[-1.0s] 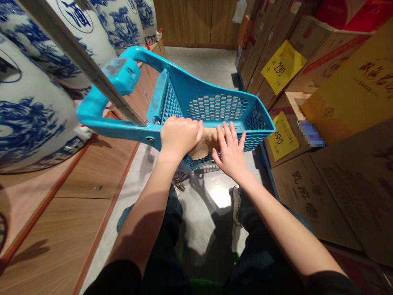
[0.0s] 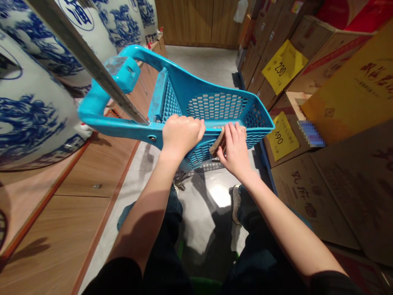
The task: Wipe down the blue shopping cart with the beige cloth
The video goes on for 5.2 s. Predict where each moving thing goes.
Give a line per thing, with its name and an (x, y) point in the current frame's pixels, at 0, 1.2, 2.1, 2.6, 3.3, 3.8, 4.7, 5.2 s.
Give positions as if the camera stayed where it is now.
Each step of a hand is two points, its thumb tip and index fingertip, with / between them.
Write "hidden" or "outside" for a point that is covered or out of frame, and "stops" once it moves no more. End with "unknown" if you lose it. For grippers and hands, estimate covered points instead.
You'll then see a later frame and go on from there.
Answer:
beige cloth: (219, 142) (219, 141) (230, 141) (221, 143) (242, 143) (243, 143) (241, 143) (236, 143)
left hand: (202, 121)/(196, 128) (201, 121)/(195, 128) (191, 115)/(188, 126) (216, 133)/(213, 134) (215, 133)/(212, 133) stops
right hand: (222, 144)/(226, 125) (224, 142)/(222, 125) (235, 140)/(231, 131) (222, 145)/(222, 129) (242, 145)/(247, 132) (245, 144)/(248, 128) (242, 147)/(247, 125) (237, 148)/(243, 127)

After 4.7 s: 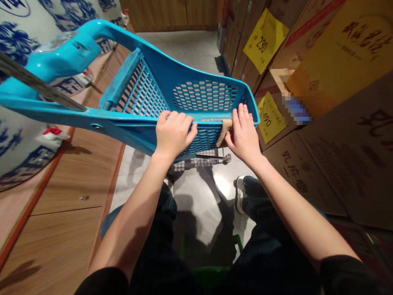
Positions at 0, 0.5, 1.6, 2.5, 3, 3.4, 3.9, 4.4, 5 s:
beige cloth: (225, 131) (220, 132) (216, 133) (242, 129) (248, 128) stops
right hand: (226, 135)/(228, 111) (222, 137)/(224, 114) (218, 139)/(221, 117) (214, 140)/(214, 117) (217, 137)/(218, 115) stops

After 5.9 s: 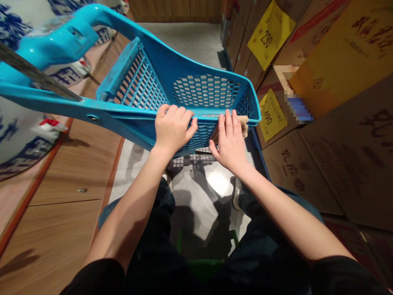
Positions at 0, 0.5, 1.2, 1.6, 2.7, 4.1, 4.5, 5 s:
beige cloth: (243, 125) (247, 125) (244, 124) (244, 125) (225, 126) (255, 121) (241, 120) (261, 119)
right hand: (212, 139)/(219, 115) (214, 136)/(222, 113) (214, 138)/(217, 113) (213, 137)/(218, 113) (222, 130)/(226, 110) (224, 131)/(229, 108) (238, 128)/(238, 107) (230, 129)/(234, 110)

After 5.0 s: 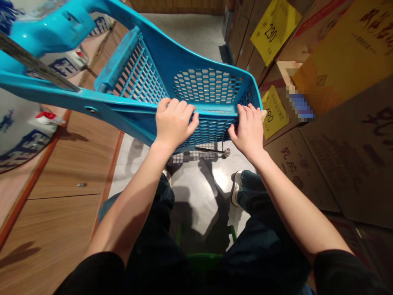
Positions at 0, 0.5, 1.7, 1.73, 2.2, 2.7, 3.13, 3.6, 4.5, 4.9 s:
beige cloth: (263, 116) (260, 120) (253, 118) (254, 119) (246, 120) (247, 120) (248, 120) (247, 120) (244, 118) (219, 119)
right hand: (232, 125)/(236, 106) (228, 128)/(231, 106) (222, 131)/(221, 107) (222, 130)/(222, 107) (216, 134)/(217, 108) (216, 134)/(217, 109) (215, 132)/(217, 108) (213, 131)/(217, 108) (210, 131)/(214, 108) (212, 126)/(216, 106)

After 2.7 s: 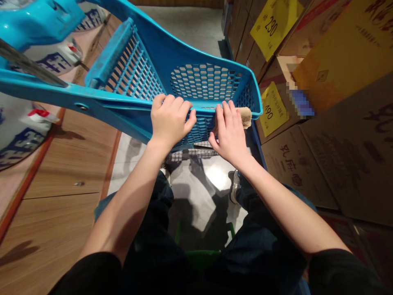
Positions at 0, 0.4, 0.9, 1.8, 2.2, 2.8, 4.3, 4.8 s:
beige cloth: (245, 117) (246, 117) (246, 117) (243, 115) (217, 116) (210, 123) (217, 122) (220, 121)
right hand: (214, 132)/(215, 106) (213, 130)/(215, 105) (211, 128)/(214, 104) (208, 129)/(212, 104) (209, 123)/(214, 103) (210, 128)/(216, 106) (213, 126)/(220, 106) (222, 124)/(225, 106)

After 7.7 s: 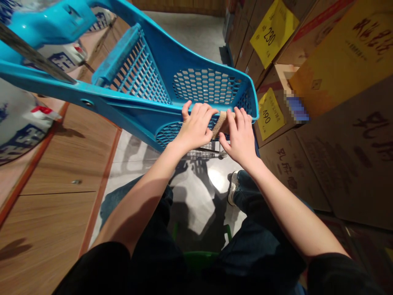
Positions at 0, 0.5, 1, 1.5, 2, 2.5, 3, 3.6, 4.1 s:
blue shopping cart: (161, 78) (161, 79) (172, 75) (176, 77) (176, 75) (173, 76) stops
beige cloth: (221, 124) (223, 126) (205, 128) (202, 129) (199, 127) (202, 127) (200, 127) (201, 125) (201, 129)
left hand: (206, 129)/(218, 113) (203, 132)/(215, 116) (183, 119)/(190, 112) (190, 126)/(198, 114) (190, 122)/(196, 115) (192, 123)/(198, 116) (194, 121)/(199, 115) (188, 123)/(200, 112) (186, 120)/(200, 111)
right hand: (221, 132)/(227, 110) (225, 131)/(228, 117) (211, 141)/(210, 119) (208, 142)/(209, 120) (201, 142)/(204, 120) (203, 140)/(204, 120) (200, 140)/(200, 118) (204, 138)/(205, 117) (206, 133)/(209, 117)

